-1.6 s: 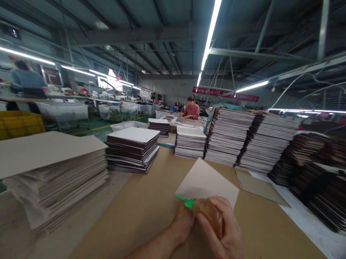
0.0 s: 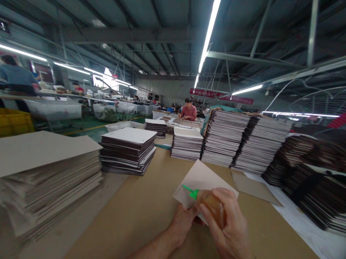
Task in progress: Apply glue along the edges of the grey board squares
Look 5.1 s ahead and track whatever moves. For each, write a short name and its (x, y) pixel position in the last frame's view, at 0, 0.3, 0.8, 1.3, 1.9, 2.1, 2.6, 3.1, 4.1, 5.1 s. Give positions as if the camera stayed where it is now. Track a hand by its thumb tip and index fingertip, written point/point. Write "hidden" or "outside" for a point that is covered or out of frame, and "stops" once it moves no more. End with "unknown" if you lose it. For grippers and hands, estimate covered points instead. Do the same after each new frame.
glue bottle with green nozzle: (209, 204) (208, 205) (208, 208) (233, 180) (231, 183) (230, 182) (236, 181) (244, 184) (257, 194) (273, 208)
grey board square: (203, 184) (203, 184) (204, 184) (205, 197) (206, 197) (206, 197) (207, 196) (208, 199) (207, 198) (205, 195)
right hand: (206, 209)/(210, 197) (205, 211)/(208, 198) (207, 207)/(210, 195) (228, 180)/(238, 171) (228, 181)/(234, 171) (228, 181)/(234, 171) (233, 182)/(239, 172) (239, 183)/(244, 175) (251, 191)/(253, 182) (268, 205)/(270, 199)

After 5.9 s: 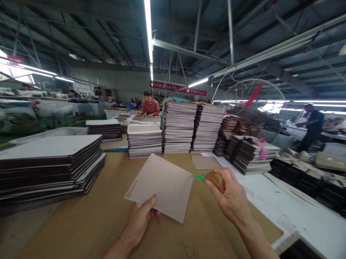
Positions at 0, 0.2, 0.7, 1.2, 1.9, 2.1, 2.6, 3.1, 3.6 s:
glue bottle with green nozzle: (214, 181) (212, 184) (214, 187) (213, 187) (207, 207) (206, 214) (204, 219) (208, 204) (205, 212)
right hand: (210, 180)/(213, 173) (209, 183)/(212, 177) (209, 185)/(212, 178) (209, 186)/(213, 179) (204, 210)/(207, 200) (203, 216)/(204, 206) (201, 219)/(201, 208) (205, 207)/(208, 197) (202, 213)/(203, 204)

